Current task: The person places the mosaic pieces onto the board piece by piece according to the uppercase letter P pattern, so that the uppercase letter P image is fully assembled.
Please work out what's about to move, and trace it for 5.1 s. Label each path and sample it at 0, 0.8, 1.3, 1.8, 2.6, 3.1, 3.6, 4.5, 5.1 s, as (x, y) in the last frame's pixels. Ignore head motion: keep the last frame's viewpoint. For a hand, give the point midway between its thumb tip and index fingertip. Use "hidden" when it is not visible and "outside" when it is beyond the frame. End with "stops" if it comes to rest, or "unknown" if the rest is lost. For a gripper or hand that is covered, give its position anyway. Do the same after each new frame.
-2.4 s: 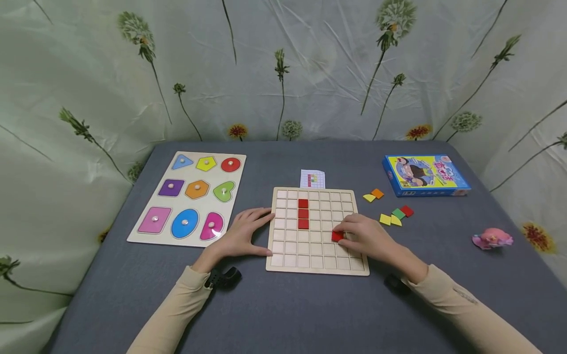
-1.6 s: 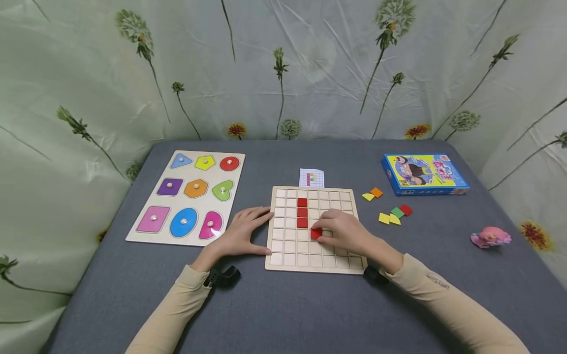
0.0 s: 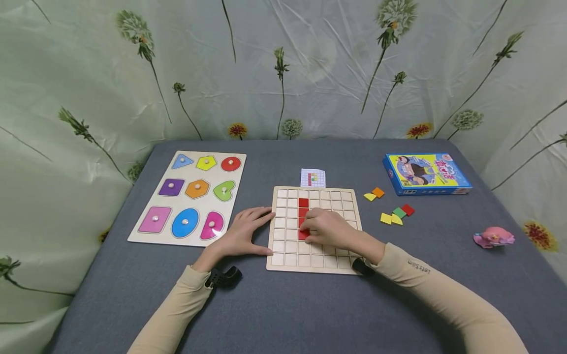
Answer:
right hand: (300, 238) (325, 226) (340, 221) (357, 217) (385, 213) (400, 210) (406, 210) (407, 211) (403, 212)

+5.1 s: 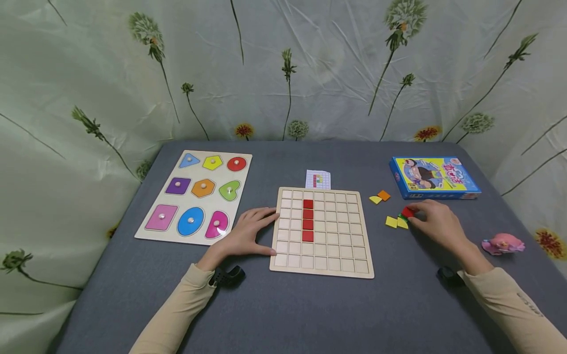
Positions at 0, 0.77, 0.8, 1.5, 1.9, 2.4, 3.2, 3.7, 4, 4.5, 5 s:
red square tile: (408, 212) (391, 217) (390, 217) (376, 222) (363, 228) (343, 235) (319, 246) (312, 249) (310, 249) stops
right hand: (409, 215) (392, 218) (391, 219) (376, 223) (362, 230) (340, 238) (316, 247) (312, 250) (309, 250) (305, 251) (314, 241)

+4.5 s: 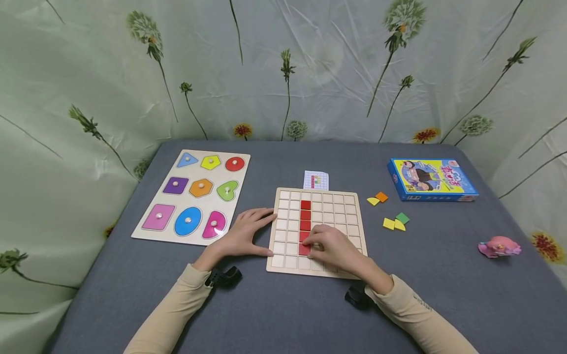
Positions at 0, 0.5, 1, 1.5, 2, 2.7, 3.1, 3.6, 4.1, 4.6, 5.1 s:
orange square tile: (382, 197) (382, 197) (382, 197) (382, 197) (381, 197) (381, 198) (381, 198) (386, 205) (386, 206) (380, 206) (369, 208)
right hand: (302, 252) (311, 242) (332, 229) (354, 218) (367, 209) (379, 201) (381, 199) (383, 205) (383, 207) (378, 207) (367, 208)

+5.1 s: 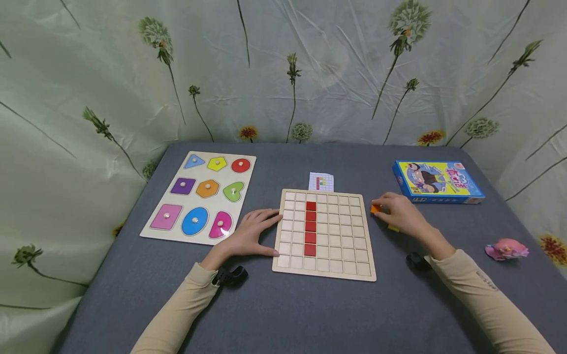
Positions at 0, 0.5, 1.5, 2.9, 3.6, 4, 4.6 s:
orange square tile: (375, 209) (364, 209) (343, 208) (323, 206) stops
right hand: (372, 210) (362, 209) (339, 209) (318, 209) (322, 207) (338, 207) (366, 210)

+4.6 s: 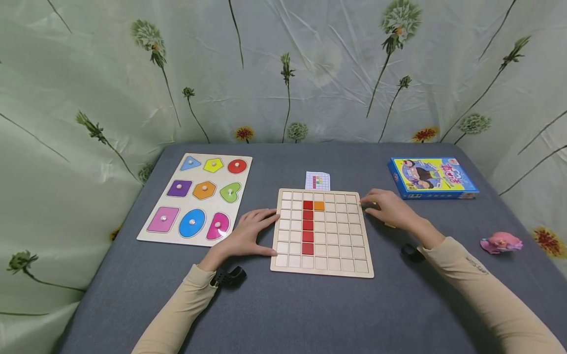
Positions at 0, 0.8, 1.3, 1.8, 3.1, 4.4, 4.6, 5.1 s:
green square tile: (403, 216) (403, 216) (403, 216) (405, 217) (401, 216) (367, 217) (364, 218) (354, 220)
right hand: (362, 207) (389, 212) (400, 215) (405, 219) (401, 217) (366, 218) (362, 218) (351, 222)

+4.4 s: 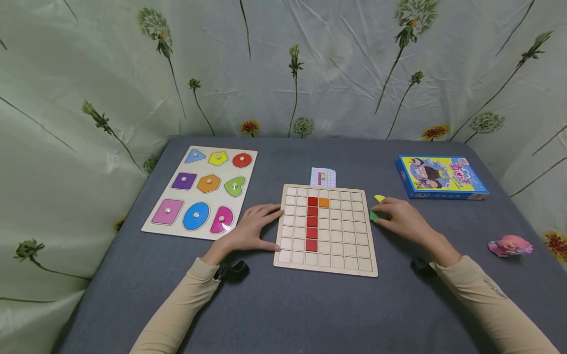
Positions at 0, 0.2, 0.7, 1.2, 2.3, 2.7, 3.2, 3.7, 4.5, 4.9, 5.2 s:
green square tile: (373, 216) (370, 217) (360, 218) (349, 220) (332, 223) (327, 223) stops
right hand: (372, 217) (367, 217) (357, 220) (346, 221) (327, 225) (322, 226) (319, 226) (335, 217) (361, 204) (371, 201) (375, 201)

